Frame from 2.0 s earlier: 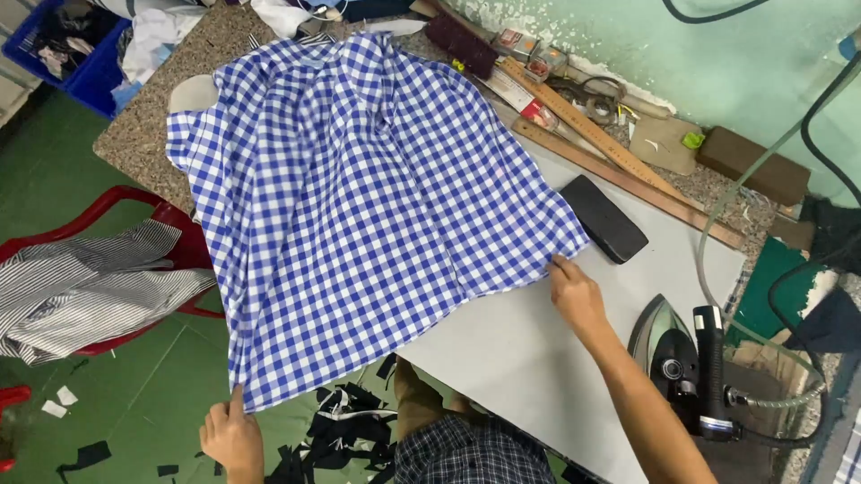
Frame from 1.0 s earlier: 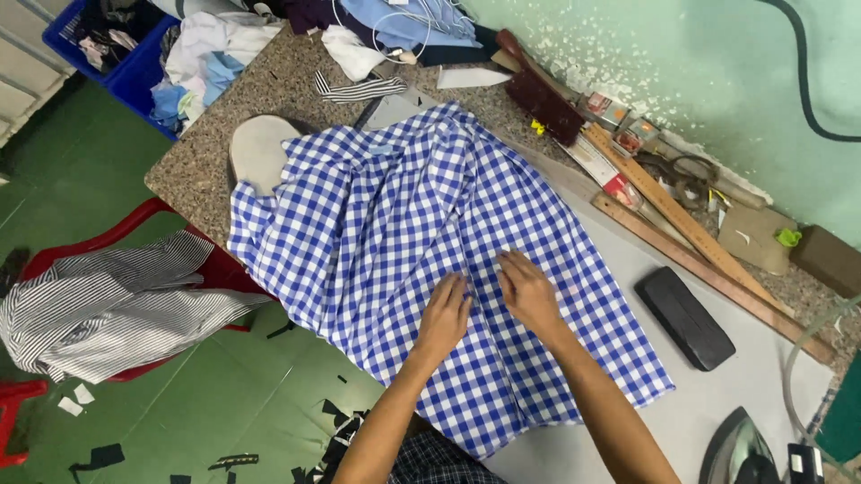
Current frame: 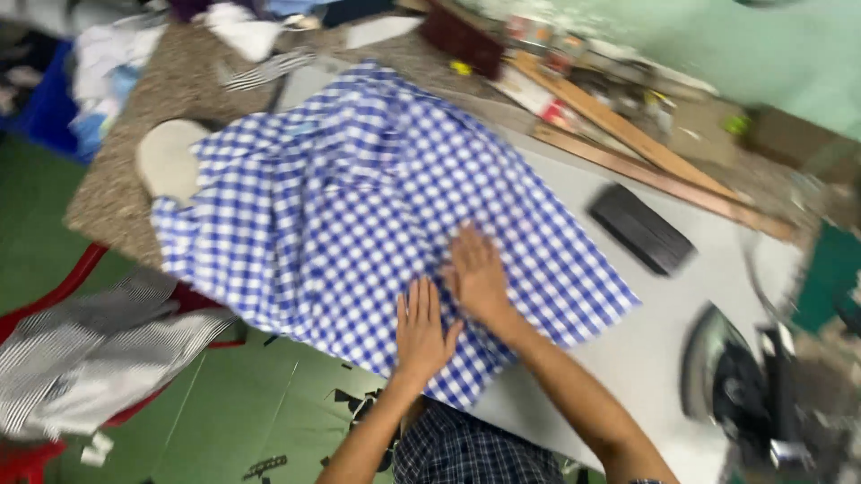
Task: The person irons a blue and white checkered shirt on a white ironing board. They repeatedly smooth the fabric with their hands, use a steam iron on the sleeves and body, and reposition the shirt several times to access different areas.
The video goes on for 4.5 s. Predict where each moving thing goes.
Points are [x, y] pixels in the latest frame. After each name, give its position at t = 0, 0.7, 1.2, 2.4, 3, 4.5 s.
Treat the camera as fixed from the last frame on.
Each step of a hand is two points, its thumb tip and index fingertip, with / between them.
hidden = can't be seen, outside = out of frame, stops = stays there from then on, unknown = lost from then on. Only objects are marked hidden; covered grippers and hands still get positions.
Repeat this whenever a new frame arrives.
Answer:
black and silver steam iron: [733, 383] [733, 383] [707, 400] [566, 362] [567, 363] [552, 415]
left hand: [463, 321]/[434, 285] [482, 467]/[490, 431] [488, 389]/[531, 360] [592, 256]/[609, 224] [549, 227]/[560, 204] [458, 361]/[466, 334]
right hand: [445, 267]/[452, 244] [766, 448]/[804, 426] [740, 404]/[760, 387] [591, 344]/[599, 357] [588, 345]/[604, 354] [558, 405]/[580, 411]

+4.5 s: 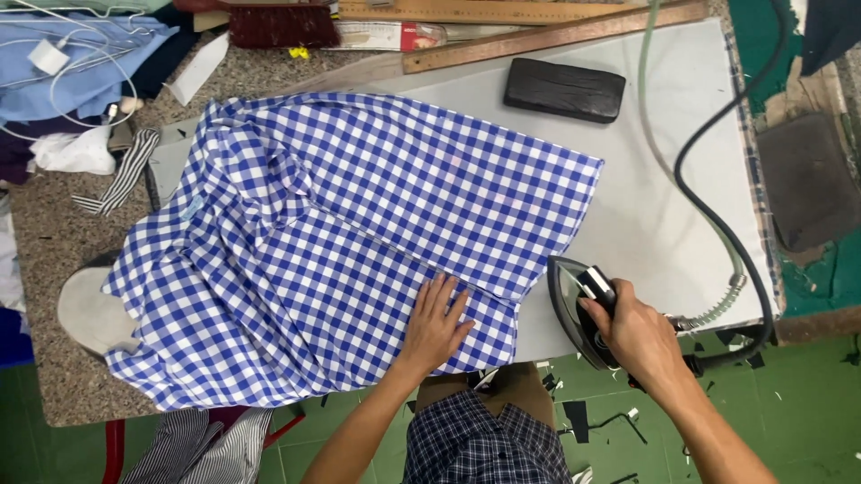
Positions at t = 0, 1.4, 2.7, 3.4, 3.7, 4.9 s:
black and silver steam iron: [592, 312] [556, 323] [482, 288] [479, 282] [436, 262] [341, 213]
left hand: [475, 320]/[468, 292] [487, 316]/[482, 286] [339, 219]/[339, 204] [290, 222]/[304, 165] [294, 220]/[306, 171] [384, 301]/[374, 315]
right hand: [585, 303]/[610, 294] [540, 344]/[557, 316] [452, 296]/[469, 274] [449, 290]/[469, 269] [403, 268]/[422, 248] [288, 220]/[313, 182]

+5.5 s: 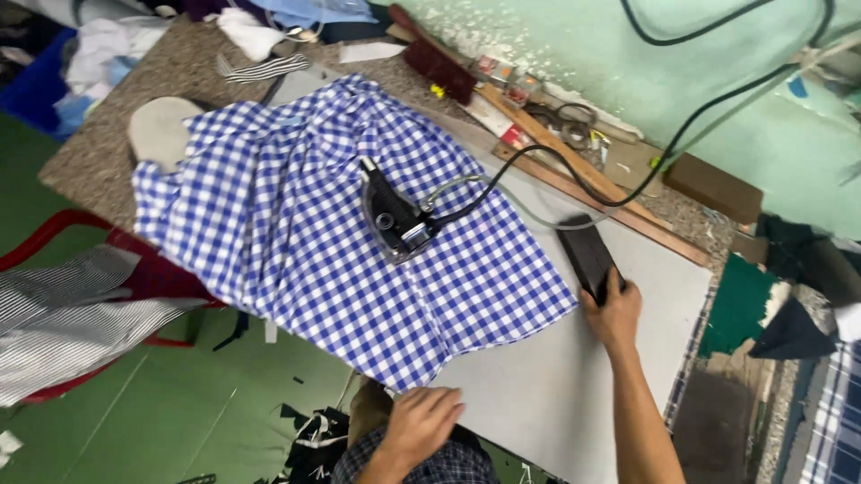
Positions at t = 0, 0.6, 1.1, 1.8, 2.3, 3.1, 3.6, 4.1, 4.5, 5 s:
black and silver steam iron: [393, 215] [393, 215] [383, 209] [395, 231] [409, 274] [383, 215] [381, 208] [385, 217] [379, 206] [385, 216]
black rectangular pressing block: [591, 258] [430, 364] [400, 329] [450, 361] [456, 359] [456, 359] [456, 359] [459, 357] [328, 337] [313, 323]
left hand: [463, 405]/[463, 393] [407, 382]/[419, 369] [386, 360]/[389, 308] [418, 347]/[408, 362] [377, 233]/[377, 208] [357, 197]/[361, 168] [433, 334]/[427, 324] [450, 382]/[471, 349] [314, 358]/[331, 329] [276, 321]/[326, 314]
right hand: [582, 292]/[613, 264] [358, 456]/[341, 409] [371, 184]/[381, 178] [379, 208]/[397, 202] [393, 250]/[416, 250] [361, 191]/[385, 204] [365, 177]/[387, 184] [365, 184]/[387, 191] [358, 175]/[382, 182] [366, 188]/[386, 193]

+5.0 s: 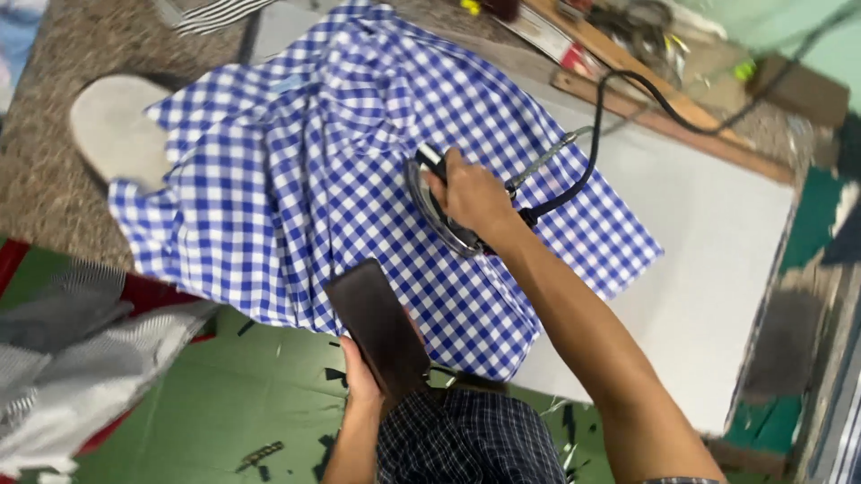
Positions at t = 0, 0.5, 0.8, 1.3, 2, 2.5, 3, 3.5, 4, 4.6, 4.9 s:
black and silver steam iron: [448, 202] [541, 311] [548, 314] [536, 311] [582, 343] [573, 336] [574, 342] [533, 305] [527, 306] [536, 302] [536, 309]
black rectangular pressing block: [378, 329] [451, 211] [448, 184] [439, 191] [439, 191] [439, 191] [439, 191] [443, 187] stops
left hand: [341, 341]/[387, 314] [463, 238]/[478, 208] [463, 210]/[475, 181] [450, 314]/[448, 295] [534, 374]/[505, 339] [534, 373]/[505, 339] [495, 358]/[459, 327] [466, 208]/[469, 171] stops
right hand: [426, 174]/[447, 172] [520, 310]/[538, 308] [526, 319]/[544, 312] [521, 309]/[541, 293] [574, 340]/[589, 320] [565, 335]/[577, 313] [562, 339]/[574, 321] [519, 313]/[533, 294] [528, 325]/[533, 291] [513, 306]/[530, 277] [524, 313]/[535, 297]

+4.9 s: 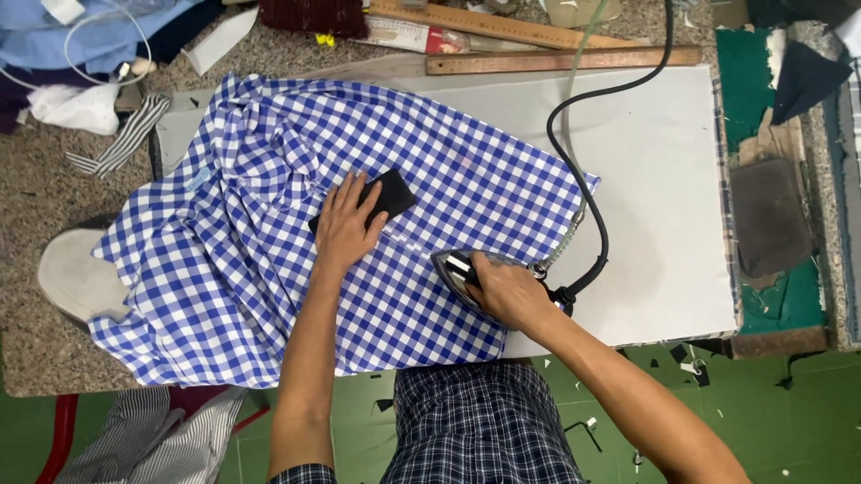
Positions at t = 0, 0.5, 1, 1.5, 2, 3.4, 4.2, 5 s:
black and silver steam iron: [478, 282] [545, 283] [595, 210] [593, 209] [694, 277] [794, 215] stops
black rectangular pressing block: [363, 206] [377, 213] [527, 273] [529, 270] [542, 268] [665, 254] [692, 183] [692, 183]
left hand: [387, 213]/[382, 186] [396, 229]/[389, 191] [539, 292]/[539, 259] [540, 290]/[537, 257] [545, 287]/[546, 253] [567, 297]/[534, 271] [535, 312]/[479, 300] [436, 326]/[436, 318]
right hand: [469, 291]/[477, 271] [534, 281]/[552, 265] [598, 176]/[614, 187] [596, 178]/[614, 187] [694, 267]/[703, 248] [620, 253]/[629, 219] [581, 197]/[556, 192] [556, 208]/[540, 186]

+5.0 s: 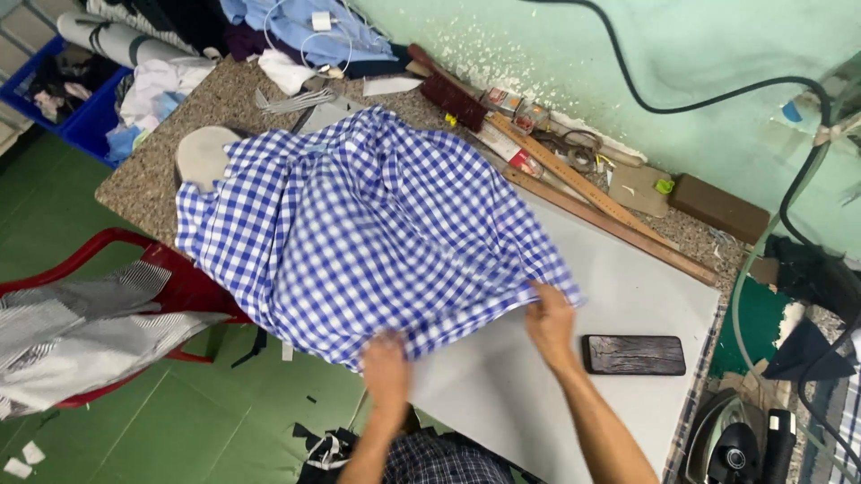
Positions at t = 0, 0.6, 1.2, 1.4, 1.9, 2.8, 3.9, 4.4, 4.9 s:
blue and white checkered shirt: [377, 235] [527, 10] [485, 229] [486, 240] [484, 244] [484, 246] [493, 249] stops
black and silver steam iron: [737, 444] [737, 444] [737, 444] [737, 444] [737, 444] [737, 444] [736, 457] [653, 399] [362, 339]
black rectangular pressing block: [632, 355] [632, 355] [632, 355] [632, 355] [632, 355] [646, 353] [546, 409] stops
left hand: [391, 338]/[396, 334] outside [274, 202]/[277, 204] [288, 296]/[302, 254] [389, 289]/[388, 260] [654, 361]/[663, 341] [569, 399]/[560, 362] [393, 316]/[381, 295] [313, 301]/[303, 273]
right hand: [535, 306]/[531, 281] outside [615, 409]/[611, 376] [565, 433]/[585, 400] [473, 349]/[496, 339] [557, 422]/[565, 421] [753, 456]/[804, 446] [655, 394]/[681, 363] [334, 337]/[362, 322]

